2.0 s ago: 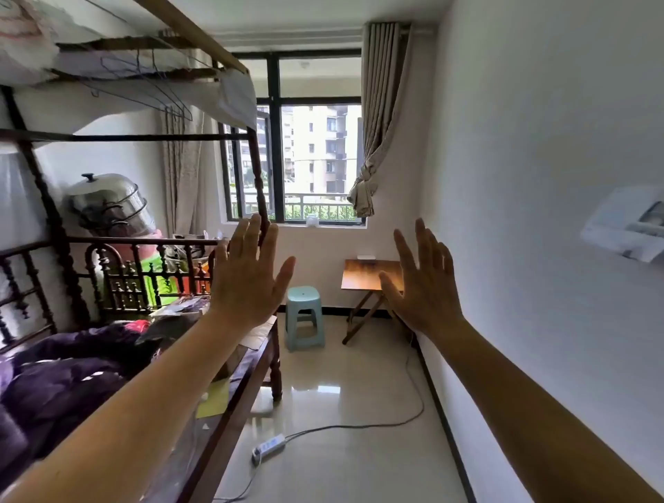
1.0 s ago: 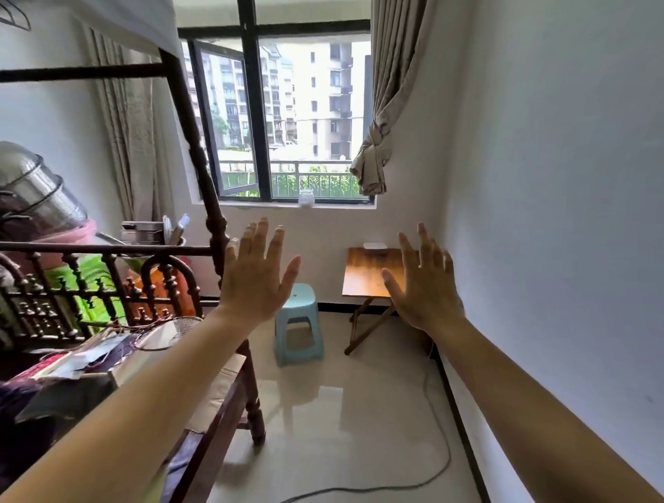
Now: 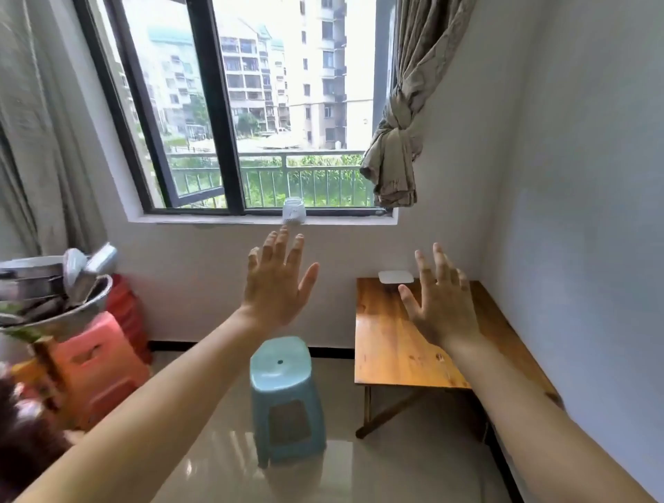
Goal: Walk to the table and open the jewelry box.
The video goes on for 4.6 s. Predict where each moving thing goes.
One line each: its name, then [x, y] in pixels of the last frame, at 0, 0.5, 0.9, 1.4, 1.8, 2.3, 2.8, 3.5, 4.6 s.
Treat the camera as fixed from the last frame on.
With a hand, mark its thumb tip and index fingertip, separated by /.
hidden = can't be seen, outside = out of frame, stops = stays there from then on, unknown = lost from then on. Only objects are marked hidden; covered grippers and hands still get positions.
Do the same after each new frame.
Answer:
clear jewelry box with white lid: [395, 279] [395, 279] [395, 279] [395, 279] [395, 279] [395, 279] [397, 278] [393, 301] [393, 297]
left hand: [315, 264]/[297, 239] [315, 218]/[304, 206] [351, 225]/[348, 217] [386, 225]/[384, 218] [391, 236]/[389, 233] [395, 267]/[393, 264] [389, 276]/[391, 273] [388, 294]/[396, 294] [392, 279]/[393, 285]
right hand: [402, 287]/[418, 255] [366, 235]/[374, 217] [392, 239]/[406, 227] [422, 237]/[438, 230] [420, 247]/[434, 242] [410, 277]/[421, 277] [408, 283]/[416, 281] [397, 311]/[409, 315] [396, 313]/[408, 312]

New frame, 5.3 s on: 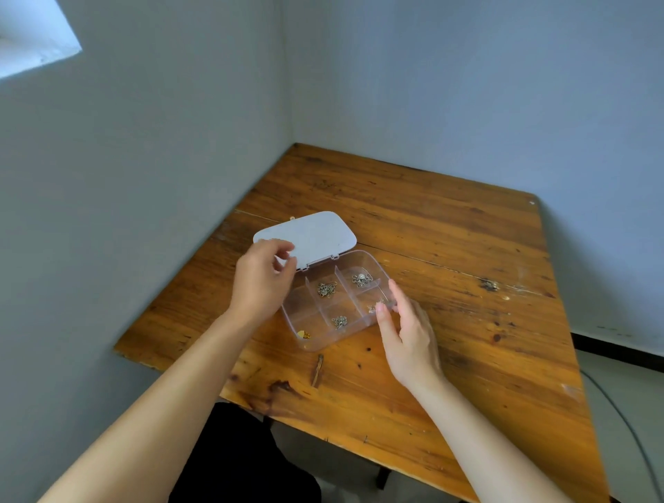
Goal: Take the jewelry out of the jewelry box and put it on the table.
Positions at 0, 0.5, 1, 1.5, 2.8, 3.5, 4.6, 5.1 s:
silver necklace with round pale pendant: [326, 289] [329, 279] [332, 269] [335, 258] [446, 295] [440, 293] stops
silver necklace with bluish pendant: [361, 279] [361, 279] [357, 279] [372, 247] [487, 304] stops
left hand: [291, 257]/[291, 244] [320, 289]/[324, 285] [316, 288]/[325, 286] [329, 250]/[333, 248] [446, 270]/[447, 266] [316, 301]/[325, 302] [354, 330]/[351, 320] [358, 336]/[338, 335]
right hand: [379, 304]/[389, 278] [364, 265]/[355, 253] [361, 276]/[358, 267] [375, 243]/[368, 239] [498, 291]/[486, 284] [391, 292]/[370, 278] [379, 317]/[374, 321] [376, 325]/[369, 323]

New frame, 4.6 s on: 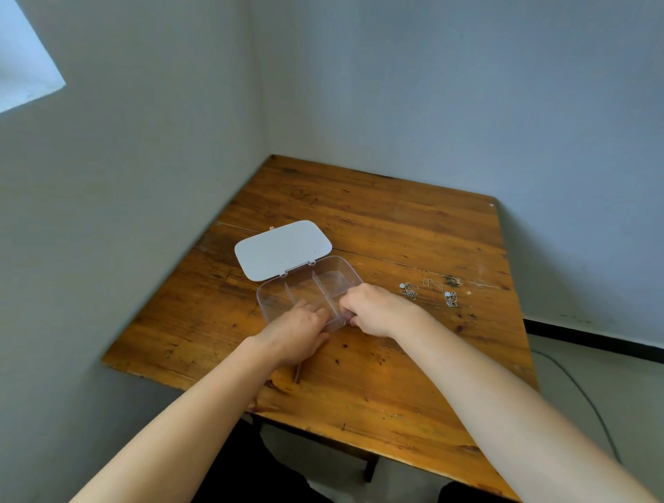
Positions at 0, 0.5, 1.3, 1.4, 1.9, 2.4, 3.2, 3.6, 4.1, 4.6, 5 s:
small silver chain necklace: hidden hidden hidden hidden [304, 322] [307, 304] [313, 274] [390, 243] [411, 348] stops
thin rose-gold necklace: hidden hidden hidden hidden [346, 312] [352, 303] [364, 284] [464, 256] [473, 344] [453, 359] [453, 359]
left hand: [331, 329]/[328, 320] [334, 334]/[317, 334] [311, 325]/[319, 324] [311, 323]/[319, 323] [303, 311]/[311, 309] [298, 311]/[306, 309] [306, 278]/[312, 274] [383, 230]/[388, 228] [410, 334]/[416, 334] [381, 321]/[384, 319] [305, 333]/[293, 311]
right hand: [354, 316]/[349, 319] [351, 323]/[345, 322] [361, 316]/[352, 319] [360, 317]/[351, 319] [350, 314]/[342, 310] [352, 328]/[350, 324] [365, 262]/[361, 256] [487, 222]/[487, 211] [499, 291]/[497, 282] [450, 324]/[434, 314] [353, 320]/[350, 305]

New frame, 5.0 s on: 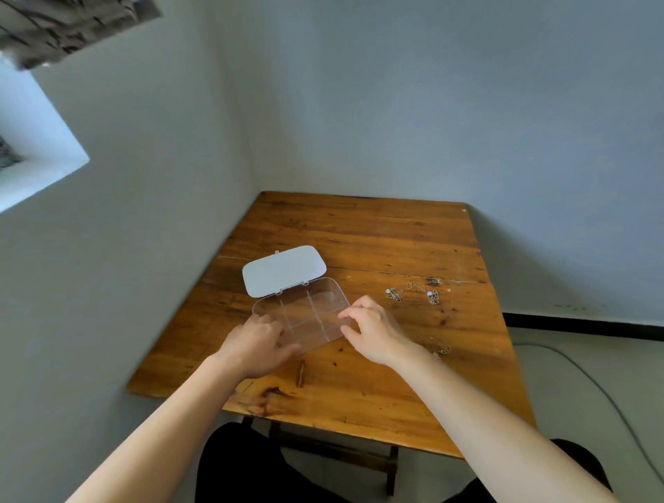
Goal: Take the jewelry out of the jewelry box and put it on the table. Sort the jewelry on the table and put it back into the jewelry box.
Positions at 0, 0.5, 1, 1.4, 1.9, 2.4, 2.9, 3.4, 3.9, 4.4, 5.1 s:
small silver chain necklace: [398, 341] [398, 341] [398, 341] [398, 341] [398, 341] [398, 341] [398, 341] [398, 341] [399, 348] [378, 334] [278, 278]
thin rose-gold necklace: [440, 348] [440, 348] [440, 348] [440, 348] [440, 348] [440, 348] [440, 348] [440, 348] [426, 343] [396, 317] [349, 275]
left hand: [301, 340]/[290, 323] [273, 352]/[274, 336] [282, 324]/[267, 353] [290, 280]/[279, 308] [368, 286]/[366, 285] [360, 301]/[372, 296] [383, 328]/[389, 319] [397, 356]/[395, 349] [388, 342]/[391, 343] [370, 325]/[373, 327] [273, 269]/[273, 266]
right hand: [343, 324]/[340, 312] [326, 327]/[323, 319] [326, 325]/[322, 318] [347, 323]/[340, 305] [398, 331]/[392, 318] [400, 330]/[393, 319] [453, 325]/[445, 312] [431, 351]/[441, 338] [434, 347]/[435, 348] [423, 346]/[427, 343] [350, 266]/[350, 256]

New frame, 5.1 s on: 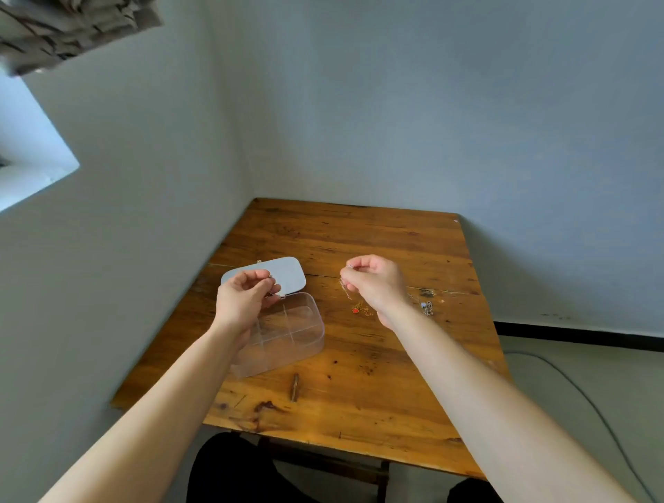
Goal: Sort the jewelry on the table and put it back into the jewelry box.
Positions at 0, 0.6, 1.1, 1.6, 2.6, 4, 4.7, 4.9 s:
silver necklace with round pale pendant: [388, 305] [388, 305] [388, 305] [388, 305] [388, 326] [272, 348] stops
silver necklace with bluish pendant: [426, 308] [426, 308] [426, 308] [426, 308] [420, 315] [332, 284] [303, 298] [304, 287]
small silver chain necklace: [274, 289] hidden hidden [271, 321] stops
thin rose-gold necklace: [345, 287] [302, 310] stops
left hand: [269, 280]/[269, 277] [265, 304]/[267, 300] [296, 294]/[296, 293] [386, 334]/[392, 312] [376, 352]/[386, 348] [268, 331]/[274, 324] stops
right hand: [347, 278]/[347, 268] [297, 300]/[298, 292] [349, 294]/[343, 295] [437, 330]/[441, 311] [432, 341]/[429, 331] [327, 249]/[323, 239] [296, 272]/[293, 263] [294, 243]/[291, 234]

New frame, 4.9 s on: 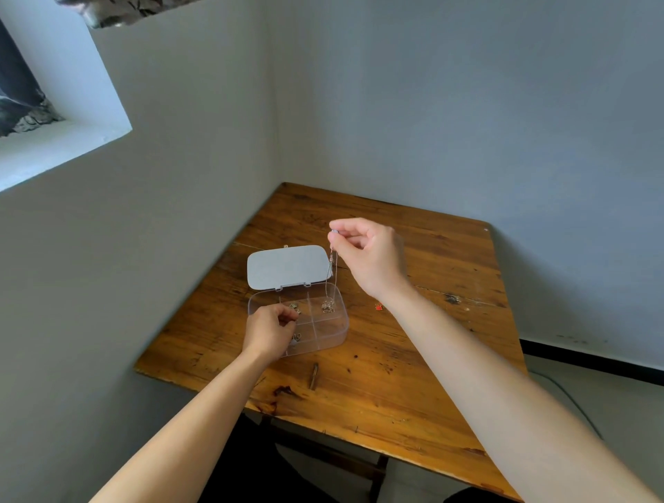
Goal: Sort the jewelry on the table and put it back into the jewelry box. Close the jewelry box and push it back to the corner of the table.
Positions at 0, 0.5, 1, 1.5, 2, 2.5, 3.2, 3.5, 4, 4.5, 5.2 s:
clear jewelry box with white lid: [296, 304] [296, 304] [296, 304] [296, 304] [296, 304] [296, 304] [296, 304] [296, 304] [297, 300] [295, 301] [306, 314]
silver necklace with bluish pendant: [334, 278] [328, 328] [330, 324] [330, 324] [330, 324] [330, 324] [330, 324] [330, 324] [330, 324] [330, 324] hidden
gold necklace with red pendant: [379, 307] [379, 307] [379, 307] [379, 307] [419, 302] [457, 298] [439, 267] stops
left hand: [291, 320]/[296, 314] [292, 320]/[296, 313] [316, 318]/[318, 314] [369, 364]/[369, 351] [371, 354]/[371, 349] [393, 317]/[390, 299] [394, 317]/[389, 301] [375, 300]/[381, 284] [250, 280]/[227, 278] [242, 268]/[233, 264] [267, 317]/[271, 299]
right hand: [335, 233]/[333, 222] [328, 314]/[323, 307] [377, 303]/[369, 296] [395, 317]/[394, 296] [399, 314]/[394, 311] [461, 292]/[456, 289] [454, 267]/[448, 262] [434, 274]/[425, 268] [344, 304]/[348, 295] [351, 305]/[349, 302] [354, 306]/[349, 303]

